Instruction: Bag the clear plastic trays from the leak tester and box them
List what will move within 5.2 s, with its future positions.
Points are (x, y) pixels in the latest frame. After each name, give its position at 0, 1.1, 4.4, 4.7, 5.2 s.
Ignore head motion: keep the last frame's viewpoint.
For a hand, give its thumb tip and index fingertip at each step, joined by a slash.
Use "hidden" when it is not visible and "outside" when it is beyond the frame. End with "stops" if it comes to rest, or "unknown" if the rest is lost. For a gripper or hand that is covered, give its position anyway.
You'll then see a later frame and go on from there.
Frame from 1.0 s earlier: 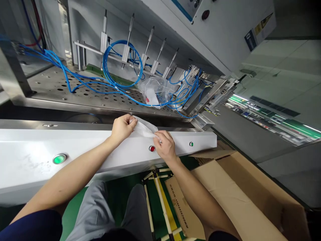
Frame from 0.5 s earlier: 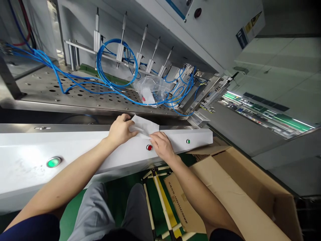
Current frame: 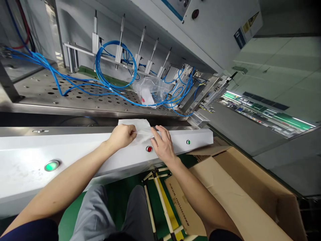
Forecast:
white translucent bag: (139, 130) (140, 123) hidden (141, 130) (160, 134)
clear plastic tray: (200, 118) (200, 118) (207, 123) (197, 150) (192, 168)
right hand: (153, 137)/(150, 129) (140, 143)/(136, 140) (210, 128)/(212, 129) (198, 156)/(197, 155) (176, 163)/(175, 161)

